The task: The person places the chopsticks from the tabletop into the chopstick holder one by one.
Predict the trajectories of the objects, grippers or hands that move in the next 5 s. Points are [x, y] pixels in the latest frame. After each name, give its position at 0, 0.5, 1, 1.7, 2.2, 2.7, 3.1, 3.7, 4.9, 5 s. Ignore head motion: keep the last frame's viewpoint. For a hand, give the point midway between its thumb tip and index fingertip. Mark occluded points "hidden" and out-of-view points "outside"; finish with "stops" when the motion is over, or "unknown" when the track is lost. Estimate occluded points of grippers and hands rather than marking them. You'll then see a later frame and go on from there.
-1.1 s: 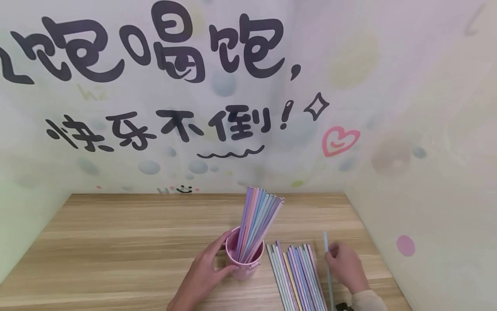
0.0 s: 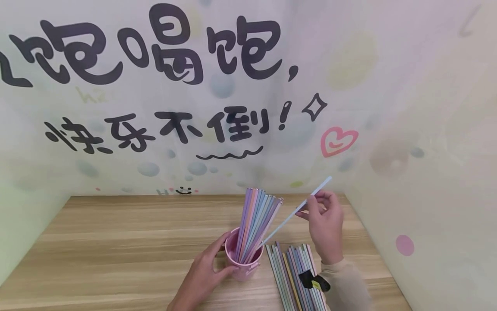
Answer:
light blue chopstick: [294, 213] [273, 222] [260, 231] hidden hidden hidden hidden hidden hidden hidden
pale pink chopstick: [318, 280] [318, 280] [318, 280] [318, 280] [318, 280] [318, 280] [319, 280] [324, 274] [284, 213] [278, 219]
right hand: [309, 196] [282, 209] [267, 223] [298, 231] [315, 251] [312, 264] [313, 265] [319, 254] [297, 197] [289, 201]

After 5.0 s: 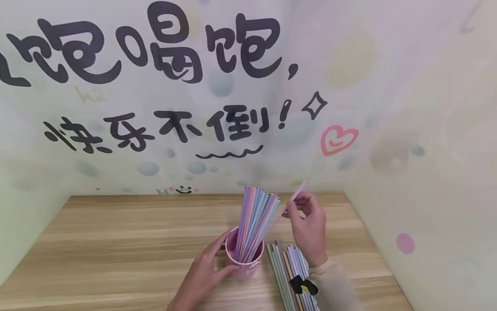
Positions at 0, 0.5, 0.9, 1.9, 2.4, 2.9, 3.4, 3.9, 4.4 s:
pale pink chopstick: [278, 218] [263, 230] [263, 232] [263, 232] [263, 232] [263, 232] [263, 232] [263, 232] hidden
pale green chopstick: [314, 278] [314, 278] [314, 278] [314, 278] [315, 279] [320, 276] [313, 255] [301, 215] [276, 215]
right hand: [289, 200] [269, 219] [279, 220] [307, 262] [311, 265] [315, 261] [314, 231] [311, 202] [286, 200]

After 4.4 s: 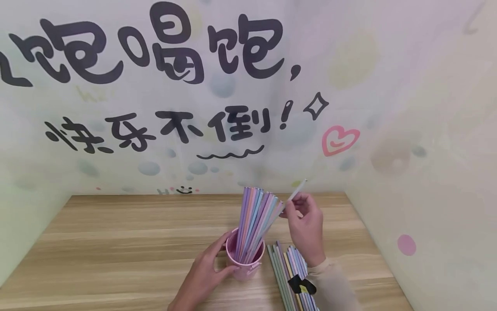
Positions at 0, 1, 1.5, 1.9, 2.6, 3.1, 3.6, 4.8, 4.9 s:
light blue chopstick: hidden hidden [312, 283] [312, 283] [312, 283] [313, 284] [314, 284] [306, 230] [305, 222]
right hand: [287, 201] [276, 221] [302, 236] [310, 251] [308, 264] [307, 268] [308, 269] [316, 206] [319, 200]

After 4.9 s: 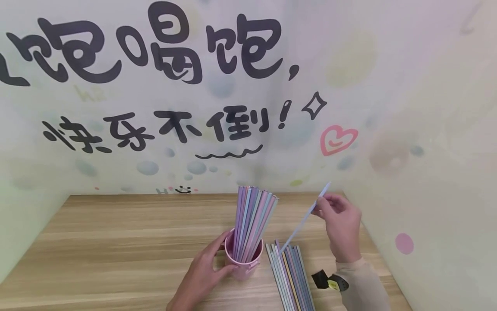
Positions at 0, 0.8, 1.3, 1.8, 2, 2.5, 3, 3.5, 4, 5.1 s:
light blue chopstick: [303, 221] [269, 225] [263, 232] stops
pale green chopstick: hidden hidden hidden [306, 279] [306, 279] [306, 279] [307, 279] [307, 280] [308, 280] [297, 226]
right hand: [318, 199] [281, 205] [270, 214] [295, 233] [298, 239] [302, 261] [302, 263] [302, 263] [304, 265] [315, 202]

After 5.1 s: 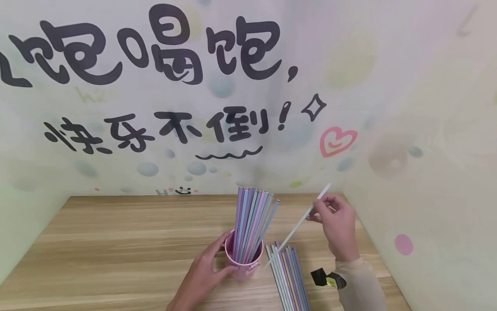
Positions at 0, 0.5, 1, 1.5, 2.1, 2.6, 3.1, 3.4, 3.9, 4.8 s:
pale green chopstick: [297, 226] [281, 219] [264, 231] stops
purple chopstick: [302, 280] [302, 280] [302, 280] [302, 280] [302, 280] [302, 280] [303, 281] [306, 282] [308, 283] [313, 258]
right hand: [315, 202] [293, 202] [271, 219] [276, 219] [293, 241] [297, 259] [298, 263] [301, 265] [303, 268] [316, 230]

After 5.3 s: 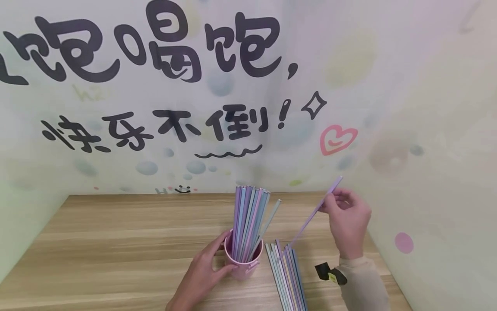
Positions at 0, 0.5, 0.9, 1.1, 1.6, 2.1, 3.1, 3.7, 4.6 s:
purple chopstick: [309, 219] [291, 206] [271, 222] [266, 230] stops
periwinkle blue chopstick: [301, 280] [301, 280] [301, 280] [301, 280] [301, 280] [301, 280] [303, 283] [306, 282] [290, 228]
right hand: [327, 194] [307, 185] [282, 204] [274, 215] [276, 222] [292, 249] [297, 267] [303, 265] [304, 196]

